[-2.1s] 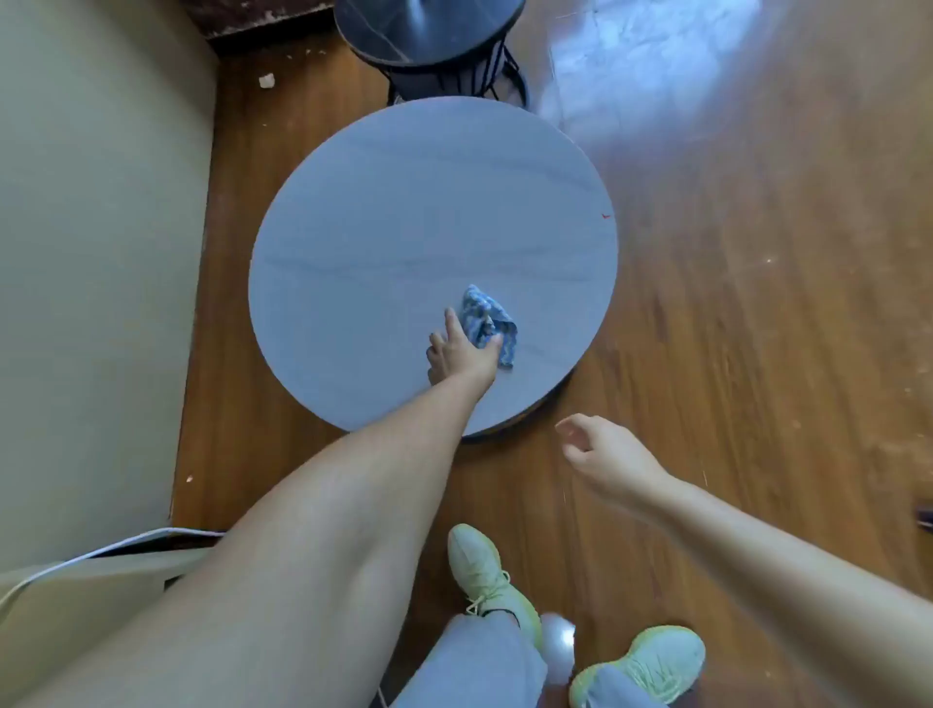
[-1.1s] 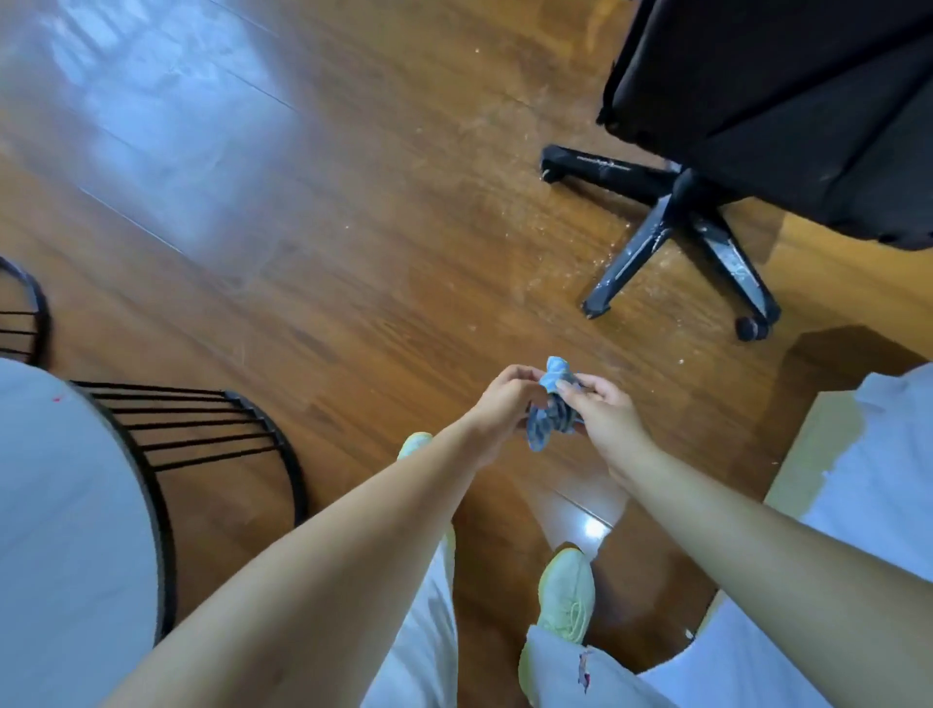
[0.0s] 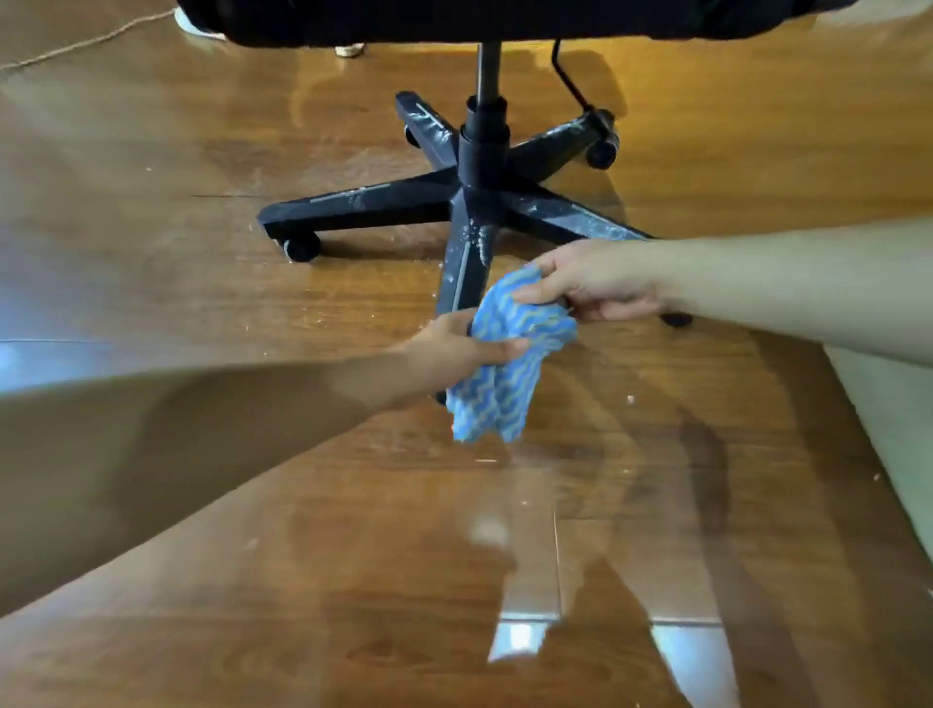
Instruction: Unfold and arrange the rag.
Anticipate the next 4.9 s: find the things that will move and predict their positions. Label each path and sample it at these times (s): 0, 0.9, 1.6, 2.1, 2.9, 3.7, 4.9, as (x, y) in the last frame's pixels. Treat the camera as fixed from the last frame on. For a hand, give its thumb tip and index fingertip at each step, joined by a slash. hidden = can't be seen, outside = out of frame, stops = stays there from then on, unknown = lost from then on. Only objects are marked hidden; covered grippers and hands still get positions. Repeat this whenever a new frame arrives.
blue zigzag-patterned rag: (507, 350) (549, 311) (556, 345) (489, 319) (512, 329) (522, 342) (509, 279)
left hand: (525, 343)/(518, 345) (535, 251)/(533, 249) (513, 276)/(524, 285) (467, 266)/(481, 260) (472, 257)/(489, 262) (516, 274)/(508, 265) (444, 245)/(444, 243)
right hand: (518, 300)/(504, 300) (543, 246)/(530, 264) (534, 311)/(519, 295) (541, 280)/(495, 247) (496, 242)/(495, 266) (495, 243)/(519, 258) (553, 230)/(566, 233)

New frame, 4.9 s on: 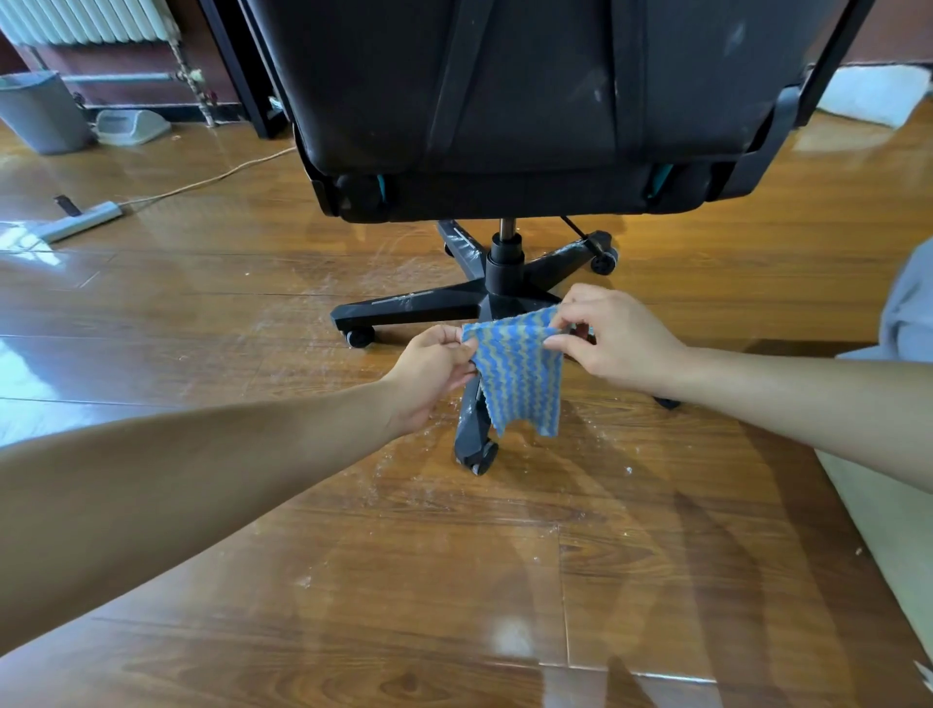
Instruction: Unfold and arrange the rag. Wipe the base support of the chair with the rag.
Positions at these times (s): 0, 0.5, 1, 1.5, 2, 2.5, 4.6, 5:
blue zigzag-patterned rag: (518, 372) (517, 385) (529, 411) (531, 383) (538, 381) (563, 398) (498, 365) (485, 394)
black wheeled office chair: (516, 168) (516, 168) (516, 168) (516, 168) (516, 168) (518, 170) hidden (488, 258)
left hand: (473, 347)/(474, 345) (476, 328)/(481, 329) (482, 308)/(487, 332) (504, 388)/(500, 358) (510, 364)/(505, 363) (511, 464)/(462, 435) unknown
right hand: (547, 341)/(557, 342) (549, 323)/(557, 324) (525, 380)/(510, 377) (549, 382)/(553, 338) (563, 359)/(565, 361) (563, 382)/(560, 374) (519, 382)/(506, 364) (510, 414)/(487, 389)

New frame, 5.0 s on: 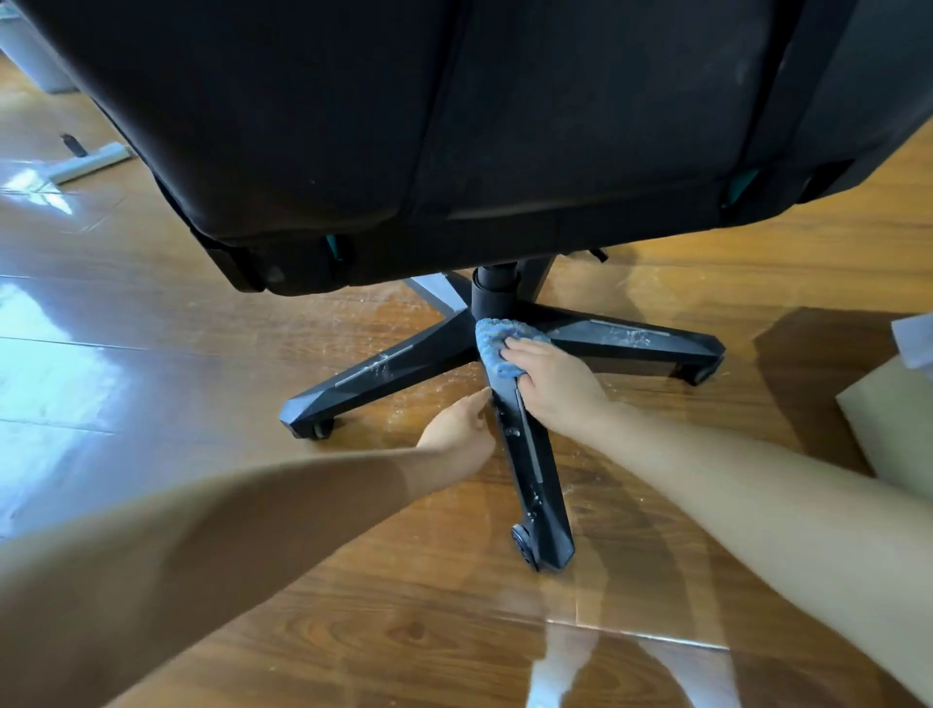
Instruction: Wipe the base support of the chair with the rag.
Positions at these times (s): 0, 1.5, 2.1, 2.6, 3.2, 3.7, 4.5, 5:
blue zigzag-patterned rag: (503, 349) (485, 338) (499, 331) (526, 402) (533, 428) (523, 394) (521, 431) (521, 452)
black wheeled office chair: (513, 200) (518, 198) (518, 202) (524, 194) (521, 192) (529, 169) stops
left hand: (472, 436)/(498, 384) (493, 418)/(516, 415) (491, 410)/(516, 412) (491, 416)/(515, 421) (495, 417)/(515, 415) (492, 388)/(499, 387) (494, 400)/(481, 384) (497, 399)/(497, 410)
right hand: (529, 370)/(506, 344) (492, 362)/(474, 335) (512, 351)/(500, 330) (546, 442)/(529, 405) (572, 476)/(539, 428) (554, 433)/(528, 394) (552, 465)/(525, 428) (547, 497)/(528, 446)

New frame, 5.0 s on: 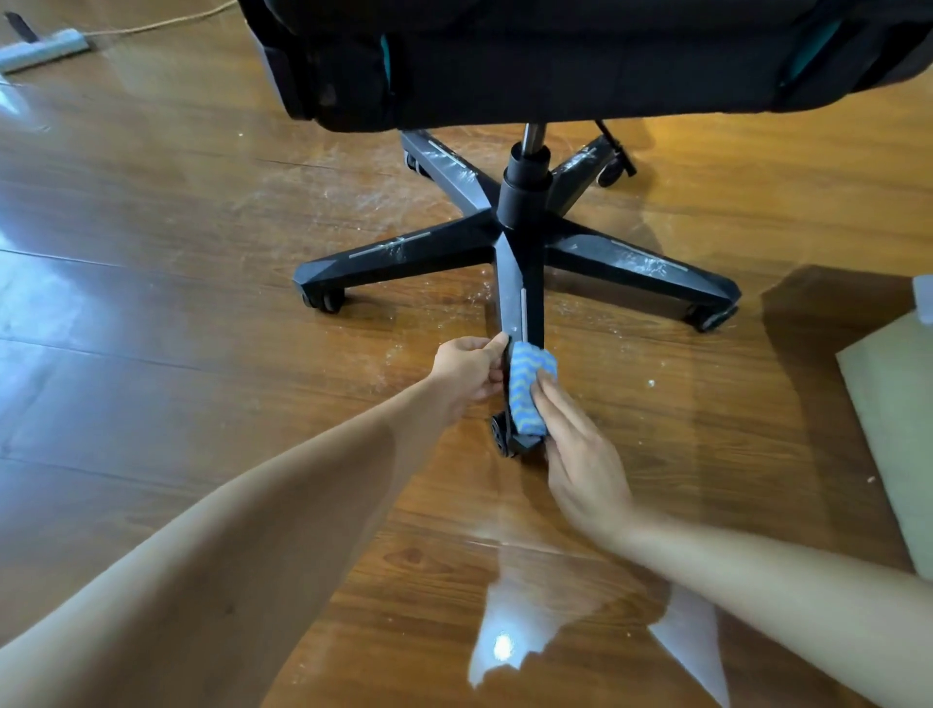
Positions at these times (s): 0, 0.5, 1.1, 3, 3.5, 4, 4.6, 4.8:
blue zigzag-patterned rag: (531, 387) (531, 331) (518, 313) hidden (502, 286) (509, 323) (522, 381) (542, 375)
left hand: (506, 334)/(503, 347) (501, 355)/(500, 347) (472, 341)/(493, 351) unknown
right hand: (554, 432)/(538, 381) (544, 369)/(534, 327) (541, 348)/(519, 308) unknown

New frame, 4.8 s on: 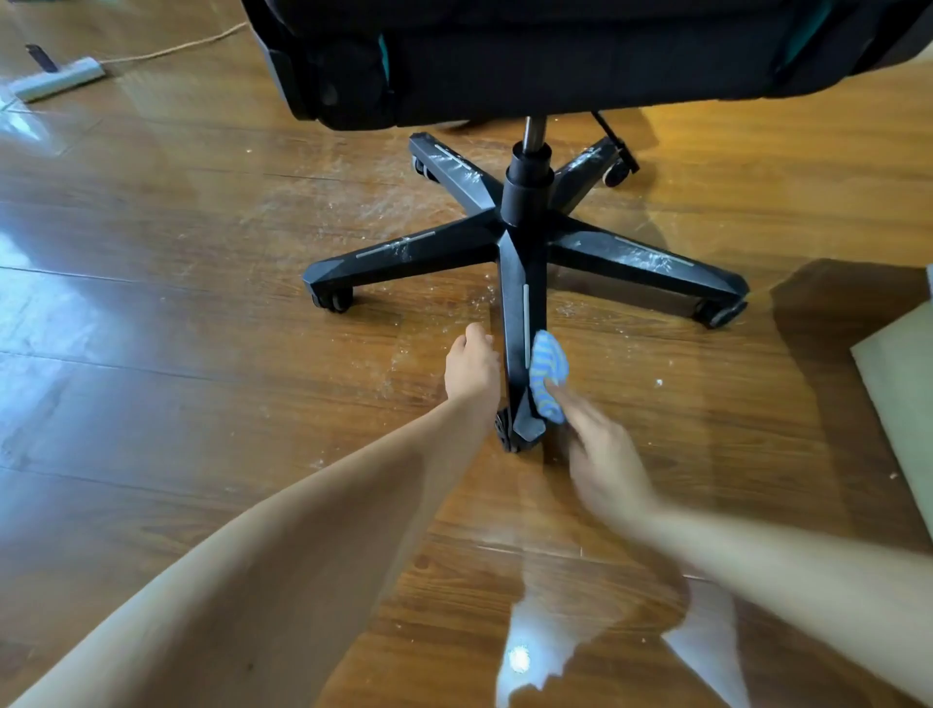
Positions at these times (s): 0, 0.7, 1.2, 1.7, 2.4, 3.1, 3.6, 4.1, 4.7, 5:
blue zigzag-patterned rag: (547, 375) (554, 273) (538, 242) (526, 255) (538, 282) (562, 291) hidden hidden (527, 247) (535, 287)
black wheeled office chair: (557, 70) (559, 59) (553, 62) (558, 67) (544, 73) (517, 80) (523, 84) (518, 98) (529, 119) (527, 119)
left hand: (477, 334)/(500, 342) (529, 344)/(521, 341) (541, 369)/(505, 321) (545, 370)/(504, 321) (530, 380)/(489, 332) (499, 387)/(473, 347) (511, 385)/(479, 345) (440, 388)/(424, 341) (453, 316)/(443, 259) (474, 364)/(492, 299)
right hand: (580, 436)/(550, 384) (556, 296)/(545, 297) (539, 272)/(530, 237) (535, 282)/(508, 252) (573, 305)/(548, 303) (588, 266)/(573, 265) unknown

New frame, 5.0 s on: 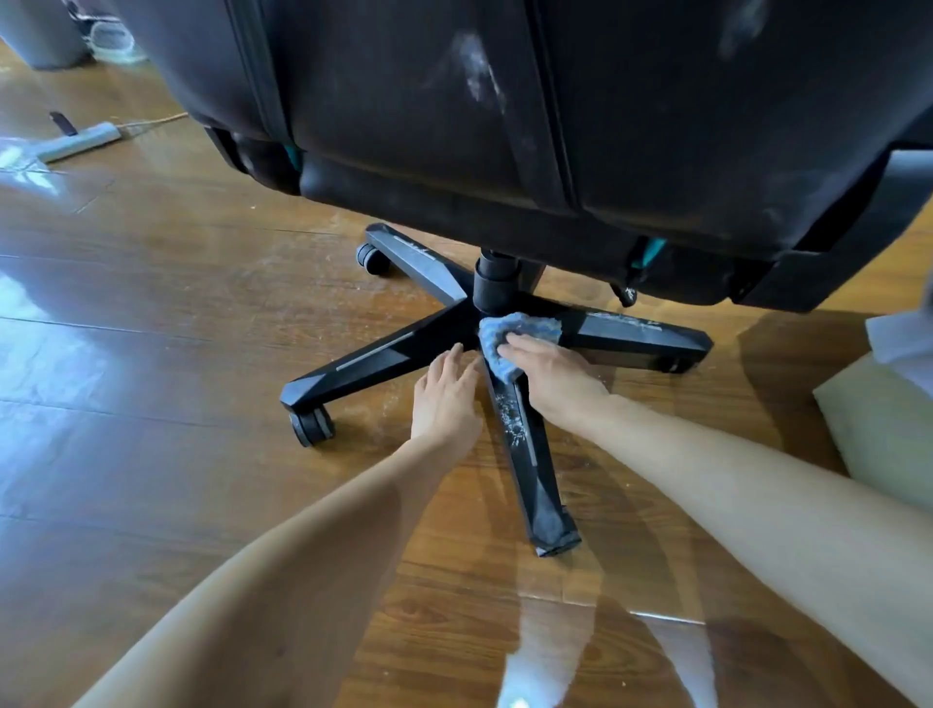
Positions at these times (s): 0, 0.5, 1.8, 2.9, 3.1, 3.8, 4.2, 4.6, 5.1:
blue zigzag-patterned rag: (515, 342) (501, 331) (510, 338) (512, 330) (510, 390) (505, 407) (499, 367) (508, 459) (514, 466)
left hand: (459, 412)/(476, 352) (476, 423)/(486, 372) (488, 405)/(486, 367) (471, 403)/(487, 397) (462, 410)/(489, 419) (453, 420)/(473, 419) (450, 417)/(462, 409) (464, 395)/(474, 396) (453, 388)/(474, 388)
right hand: (546, 369)/(503, 338) (522, 358)/(486, 328) (539, 366)/(506, 334) (538, 361)/(515, 328) (537, 431)/(509, 386) (531, 447)/(495, 418) (512, 398)/(475, 369) (533, 490)/(492, 474) (543, 504)/(499, 485)

